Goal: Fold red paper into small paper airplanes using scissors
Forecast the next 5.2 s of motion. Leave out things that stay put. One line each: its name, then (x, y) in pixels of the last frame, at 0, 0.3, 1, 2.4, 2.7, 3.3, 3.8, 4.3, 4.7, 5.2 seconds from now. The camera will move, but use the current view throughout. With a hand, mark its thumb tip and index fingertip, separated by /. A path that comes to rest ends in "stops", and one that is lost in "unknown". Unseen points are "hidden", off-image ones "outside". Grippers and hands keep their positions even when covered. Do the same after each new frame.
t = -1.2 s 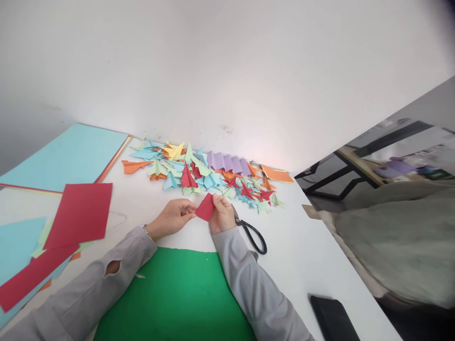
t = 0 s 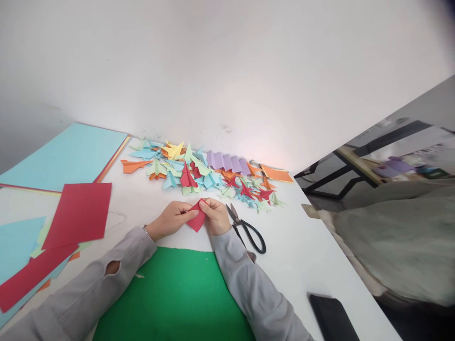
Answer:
small folded red paper: (197, 217) (203, 211) (206, 207) (200, 202) (200, 203) (205, 204) (203, 203) (200, 203) (200, 203) (197, 211)
left hand: (200, 212)/(184, 219) (199, 210)/(189, 225) (202, 215)/(192, 220) (195, 202)/(194, 202) (195, 201)/(194, 203) (199, 208)/(195, 213) (197, 205)/(186, 209) (197, 207)/(193, 203) (195, 203)/(189, 208) (198, 207)/(195, 209)
right hand: (199, 202)/(203, 211) (208, 197)/(211, 208) (214, 194)/(211, 202) (202, 205)/(207, 203) (201, 205)/(207, 203) (206, 205)/(212, 204) (207, 204)/(211, 202) (206, 203)/(209, 201) (206, 201)/(208, 199) (198, 203)/(199, 204)

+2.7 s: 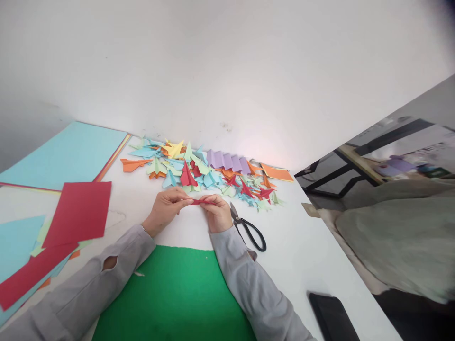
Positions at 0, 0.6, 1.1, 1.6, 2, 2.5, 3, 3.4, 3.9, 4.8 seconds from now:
small folded red paper: (200, 202) (205, 203) (202, 202) (200, 202) (199, 202) (196, 209) (196, 214) (196, 212) (197, 210) (190, 216)
left hand: (194, 200)/(193, 202) (199, 207)/(195, 212) (196, 204)/(186, 208) (197, 206)/(192, 202) (195, 202)/(188, 206) (197, 206)/(194, 207) (196, 205)/(196, 207) (198, 204)/(186, 209) (195, 200)/(181, 209) (200, 208)/(187, 214)
right hand: (201, 204)/(207, 202) (206, 203)/(211, 202) (206, 203)/(210, 201) (205, 202)/(209, 200) (206, 200)/(208, 198) (198, 202)/(198, 203) (195, 204)/(196, 206) (200, 199)/(202, 203) (208, 194)/(208, 202) (198, 200)/(199, 211)

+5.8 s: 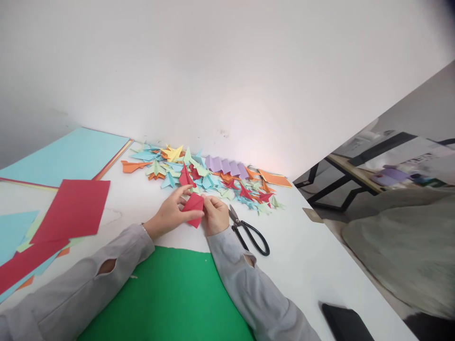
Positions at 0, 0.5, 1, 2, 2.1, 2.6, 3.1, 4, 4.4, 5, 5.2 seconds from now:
small folded red paper: (194, 208) (192, 203) (187, 201) (191, 211) (191, 211) (187, 213) (186, 216) (184, 220) stops
left hand: (202, 211)/(193, 186) (193, 212)/(201, 190) (186, 197)/(190, 192) (192, 200)/(192, 196) (191, 200)/(191, 197) (188, 199)/(186, 199) (181, 200)/(188, 201) (178, 205)/(180, 211) (179, 206)/(180, 211) (181, 209)/(181, 212) (178, 205)/(181, 211)
right hand: (203, 194)/(199, 203) (205, 192)/(200, 202) (200, 194)/(195, 202) (201, 198)/(197, 198) (200, 198)/(197, 198) (193, 203)/(192, 197) (193, 206)/(190, 199) (193, 209)/(188, 202) (192, 210)/(188, 202) (194, 209)/(192, 208) (194, 211)/(192, 208)

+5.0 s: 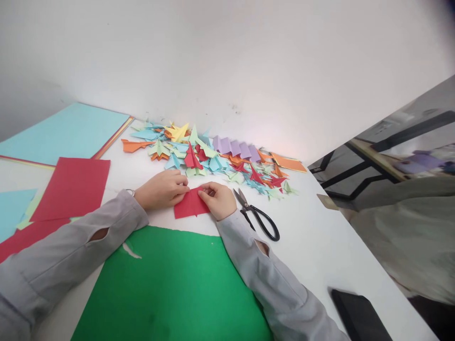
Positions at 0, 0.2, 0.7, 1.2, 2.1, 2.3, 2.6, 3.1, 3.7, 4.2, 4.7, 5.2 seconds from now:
right hand: (200, 191)/(197, 190) (200, 194)/(197, 191) (198, 197)/(191, 197) (199, 201)/(188, 200) (199, 204)/(188, 202) stops

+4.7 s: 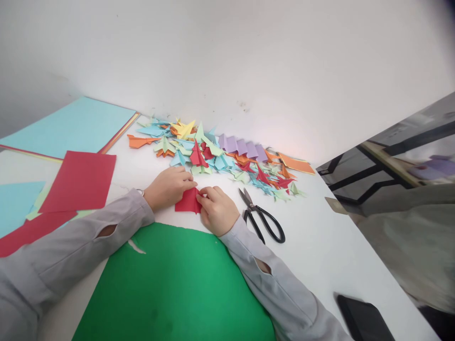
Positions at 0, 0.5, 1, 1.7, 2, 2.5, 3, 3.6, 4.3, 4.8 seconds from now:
small folded red paper: (189, 201) (189, 202) (190, 203) (193, 204) (193, 206) (197, 203) (201, 204) (196, 198) (189, 185) (206, 190)
left hand: (186, 183)/(195, 187) (188, 185)/(193, 191) (186, 185)/(192, 193) (196, 193)/(194, 194) (195, 195)/(193, 195) (194, 193)/(190, 197) (197, 198)/(191, 196) (195, 198)/(197, 188) (193, 167)/(195, 170) (204, 180)/(200, 174)
right hand: (202, 203)/(194, 200) (202, 203)/(194, 200) (205, 202)/(194, 201) (200, 203)/(194, 198) (194, 212)/(193, 196) (197, 221)/(201, 202) (200, 224)/(204, 209) (202, 198)/(205, 195) (205, 169)/(200, 169) (203, 172)/(204, 178)

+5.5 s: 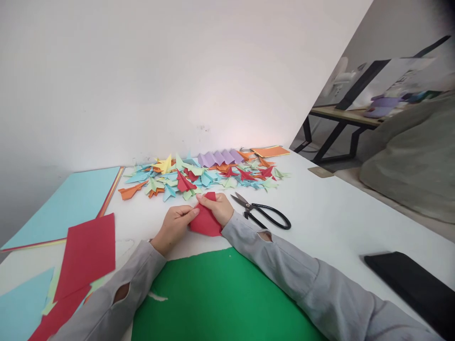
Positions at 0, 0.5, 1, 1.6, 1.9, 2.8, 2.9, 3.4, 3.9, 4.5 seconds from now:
left hand: (201, 208)/(197, 223) (200, 209)/(194, 222) (200, 209)/(190, 226) (198, 206)/(195, 218) (198, 208)/(193, 221) (192, 203)/(189, 214) (191, 203)/(189, 214) (195, 205)/(194, 208) (200, 213)/(195, 219) (201, 211)/(197, 217)
right hand: (194, 196)/(199, 207) (194, 196)/(197, 205) (196, 192)/(197, 207) (200, 188)/(198, 199) (201, 184)/(197, 199) (191, 201)/(195, 206) (190, 202)/(193, 205) (193, 202)/(195, 203) (192, 205)/(202, 210) (198, 192)/(200, 207)

